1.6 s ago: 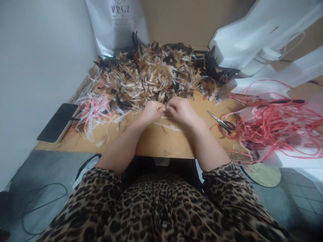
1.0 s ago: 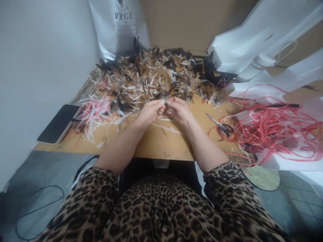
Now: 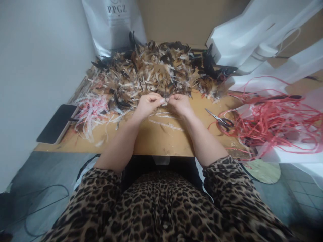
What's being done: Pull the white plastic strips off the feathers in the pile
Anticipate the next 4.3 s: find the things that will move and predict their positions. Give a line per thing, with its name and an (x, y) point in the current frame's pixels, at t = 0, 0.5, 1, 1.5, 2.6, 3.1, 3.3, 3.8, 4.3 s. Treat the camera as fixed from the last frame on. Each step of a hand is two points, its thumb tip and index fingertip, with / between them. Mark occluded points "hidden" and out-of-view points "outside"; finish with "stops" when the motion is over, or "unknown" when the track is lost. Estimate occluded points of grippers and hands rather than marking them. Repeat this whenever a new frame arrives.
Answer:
brown feather tuft with white plastic strip: (166, 100) (166, 102) (168, 105) (168, 110) (168, 111) (167, 112) (167, 110) stops
right hand: (164, 99)/(170, 102) (164, 100)/(170, 103) (166, 107)/(169, 108) (171, 113)/(172, 114) (171, 111)/(170, 112) (171, 118)/(170, 118) (169, 111)/(166, 112) (169, 114)/(168, 115) (167, 114)/(165, 114)

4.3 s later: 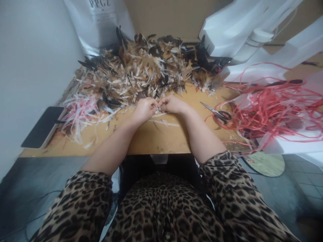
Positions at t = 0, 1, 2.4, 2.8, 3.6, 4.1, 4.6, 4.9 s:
brown feather tuft with white plastic strip: (158, 104) (159, 105) (156, 92) (156, 91) (155, 92) (156, 94) (157, 95) (155, 92)
left hand: (155, 108)/(158, 108) (155, 111)/(157, 113) (157, 97)/(153, 96) (159, 97)/(154, 97) (156, 94)/(155, 94) (156, 94)/(156, 96) (159, 100)/(156, 103) (157, 94)/(156, 98)
right hand: (160, 110)/(158, 110) (164, 107)/(161, 106) (155, 93)/(160, 94) (157, 93)/(160, 95) (157, 97)/(161, 98) (157, 98)/(160, 97) (157, 97)/(164, 99) (158, 88)/(161, 91)

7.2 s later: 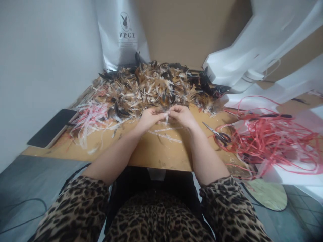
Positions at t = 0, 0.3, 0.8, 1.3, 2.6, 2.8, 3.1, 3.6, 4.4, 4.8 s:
brown feather tuft with white plastic strip: (167, 112) (165, 112) (163, 113) (184, 100) (203, 100) hidden hidden hidden hidden hidden
left hand: (169, 115)/(166, 115) (165, 111)/(161, 115) (164, 109)/(160, 114) (159, 105)/(161, 105) (157, 105)/(159, 105) (157, 105)/(158, 105) (156, 103)/(157, 104) (153, 101)/(155, 102) stops
right hand: (164, 112)/(169, 114) (162, 114)/(166, 116) (160, 115)/(166, 116) (183, 99)/(187, 104) (197, 104)/(196, 105) (170, 120)/(170, 121) (164, 125)/(163, 125) (171, 134)/(171, 135) (166, 121)/(165, 121) (156, 121)/(154, 121)

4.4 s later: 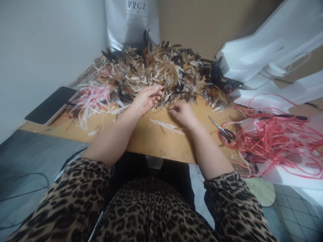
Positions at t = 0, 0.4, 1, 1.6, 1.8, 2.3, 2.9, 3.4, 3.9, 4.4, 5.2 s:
small brown feather bunch: hidden hidden (176, 96) (170, 99) (170, 99) (169, 98) (168, 100) (170, 97) (166, 97) (169, 99) (170, 98)
left hand: (161, 86)/(162, 88) (160, 86)/(161, 88) (163, 94)/(164, 92) (172, 103)/(169, 106) (171, 104)/(168, 105) (170, 105)/(168, 105) (169, 110)/(168, 111) (170, 100)/(168, 103) (168, 99)/(167, 99) (172, 106)/(170, 108) (172, 105)/(172, 107)
right hand: (171, 110)/(169, 111) (161, 109)/(158, 110) (176, 92)/(180, 95) (170, 98)/(171, 99) (172, 96)/(172, 98) (168, 100)/(170, 102) (167, 102)/(169, 104) (174, 96)/(174, 98) (170, 101)/(169, 100) (170, 100)/(170, 100) (171, 98)/(171, 99)

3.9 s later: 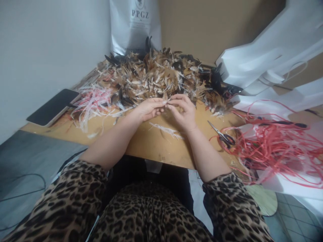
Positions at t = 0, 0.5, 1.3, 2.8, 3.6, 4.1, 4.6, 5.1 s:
small brown feather bunch: (167, 101) (169, 104) (170, 103) (169, 103) (170, 105) (169, 104) (167, 103) (160, 89)
left hand: (168, 103)/(167, 104) (172, 110)/(170, 112) (172, 110)/(172, 112) (168, 104)/(169, 105) (170, 111)/(169, 109) (170, 110)/(166, 107) (169, 109)/(168, 109) (161, 90)/(157, 93)

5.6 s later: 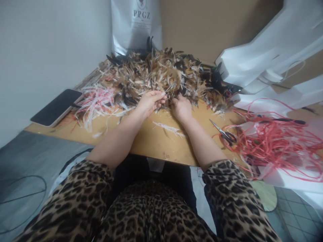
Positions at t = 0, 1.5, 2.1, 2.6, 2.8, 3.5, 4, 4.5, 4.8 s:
small brown feather bunch: (166, 91) (171, 98) (168, 95) (170, 96) (173, 97) (171, 97) (174, 98) (167, 90) (167, 90)
left hand: (166, 93)/(163, 95) (172, 104)/(171, 105) (169, 100)/(169, 99) (172, 102)/(171, 103) (173, 104)/(172, 105) (172, 102)/(171, 104) (173, 104)/(172, 105) (167, 95)/(167, 96) (167, 95)/(166, 95)
right hand: (173, 104)/(171, 104) (172, 97)/(174, 99) (167, 106)/(168, 99) (170, 103)/(171, 101) (173, 99)/(174, 102) (172, 98)/(175, 98) (179, 92)/(180, 96) (184, 94)/(186, 104) (173, 107)/(174, 107)

